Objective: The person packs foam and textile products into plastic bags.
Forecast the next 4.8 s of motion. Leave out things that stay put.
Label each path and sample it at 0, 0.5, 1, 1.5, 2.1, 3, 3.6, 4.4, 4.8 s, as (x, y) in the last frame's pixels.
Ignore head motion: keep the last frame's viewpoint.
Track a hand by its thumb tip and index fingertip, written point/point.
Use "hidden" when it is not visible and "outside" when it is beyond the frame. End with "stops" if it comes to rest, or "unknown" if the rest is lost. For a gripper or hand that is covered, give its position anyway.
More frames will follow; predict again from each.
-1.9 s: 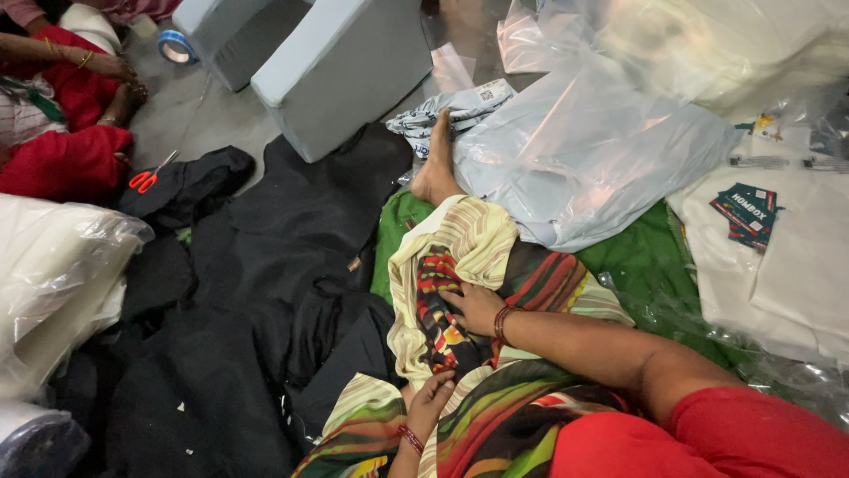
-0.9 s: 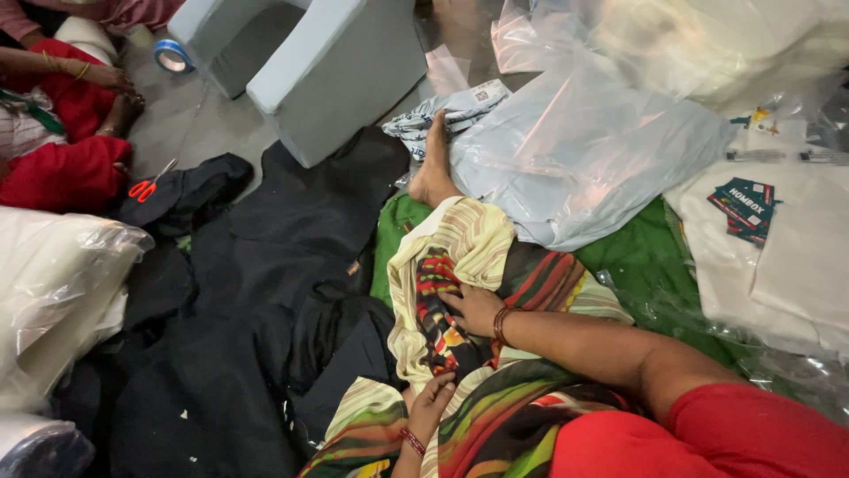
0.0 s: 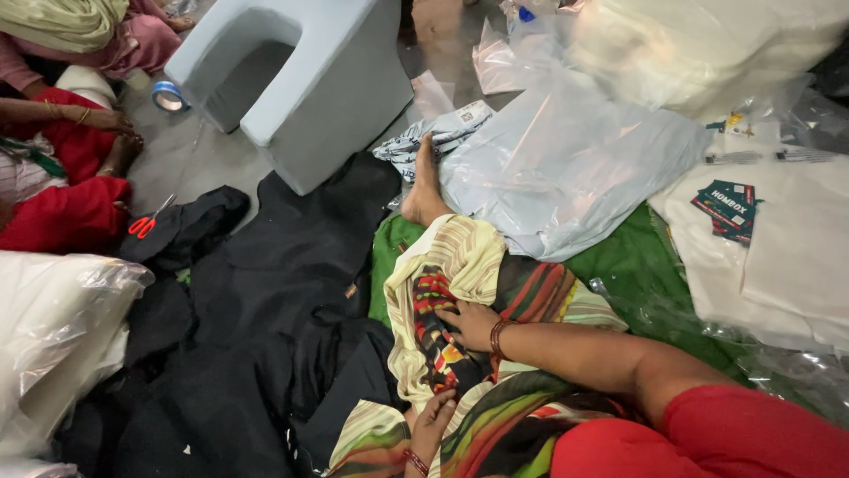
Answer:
right hand: (450, 337)/(436, 310) (448, 337)/(436, 311) (450, 337)/(436, 311) (449, 346)/(426, 328) (450, 335)/(426, 311) (452, 337)/(436, 311) stops

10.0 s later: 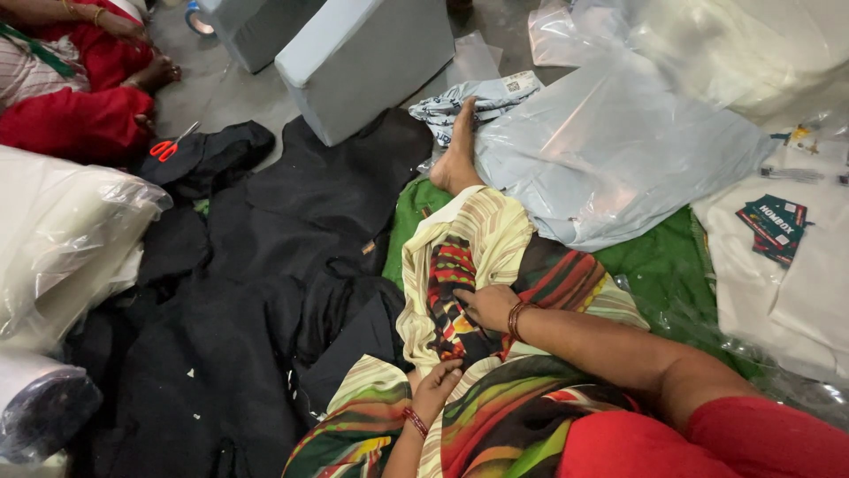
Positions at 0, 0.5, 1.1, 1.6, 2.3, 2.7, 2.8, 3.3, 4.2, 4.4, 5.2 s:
right hand: (469, 311)/(455, 289) (467, 309)/(453, 288) (467, 310)/(454, 289) (467, 311)/(454, 289) (465, 310)/(452, 282) (466, 309)/(452, 278) (466, 310)/(452, 278) (466, 313)/(452, 294) (460, 320)/(458, 312) stops

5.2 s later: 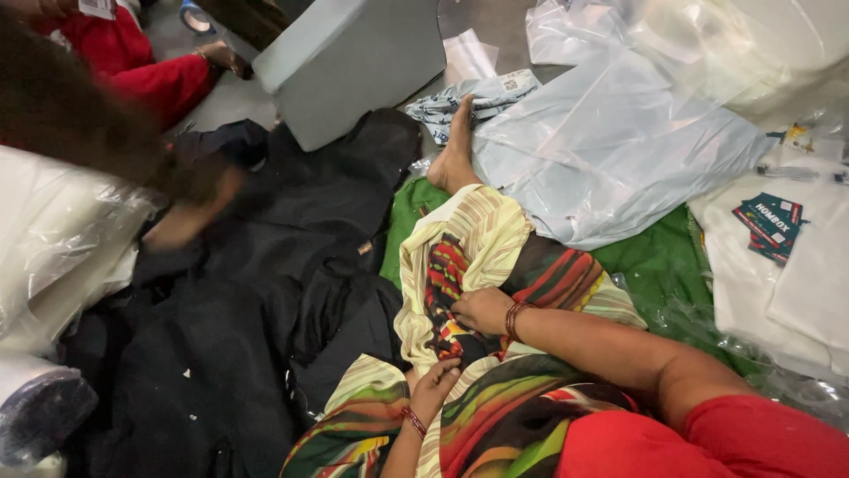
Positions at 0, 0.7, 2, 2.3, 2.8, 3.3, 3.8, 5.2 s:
right hand: (457, 319)/(455, 310) (459, 325)/(455, 314) (462, 321)/(460, 312) (462, 318)/(460, 308) (465, 317)/(459, 307) (464, 317)/(459, 306) (467, 309)/(457, 284) (470, 306)/(471, 297)

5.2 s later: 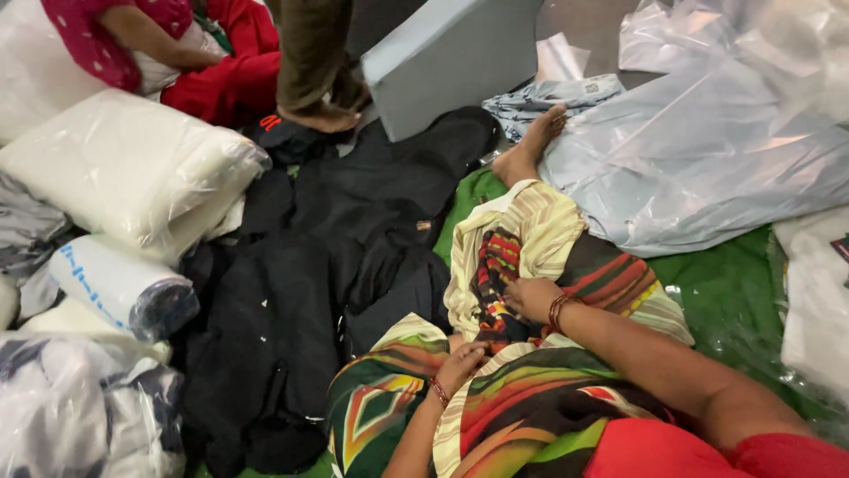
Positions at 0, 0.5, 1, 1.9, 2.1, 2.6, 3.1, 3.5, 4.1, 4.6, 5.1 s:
left hand: (480, 349)/(488, 344) (479, 349)/(488, 344) (479, 349)/(488, 345) (482, 346)/(490, 342) (485, 345)/(492, 340) (484, 340)/(491, 336) (482, 332)/(489, 325) (489, 313)/(489, 301) (494, 345)/(487, 321) (490, 322)/(508, 313) (480, 320)/(490, 315)
right hand: (507, 301)/(511, 293) (508, 302)/(507, 292) (509, 304)/(507, 293) (511, 302)/(509, 291) (517, 298)/(512, 281) (519, 296)/(507, 270) (527, 293)/(528, 285) (531, 238)/(527, 233) (478, 230)/(471, 214) (466, 285)/(462, 220) (643, 261)/(635, 245)

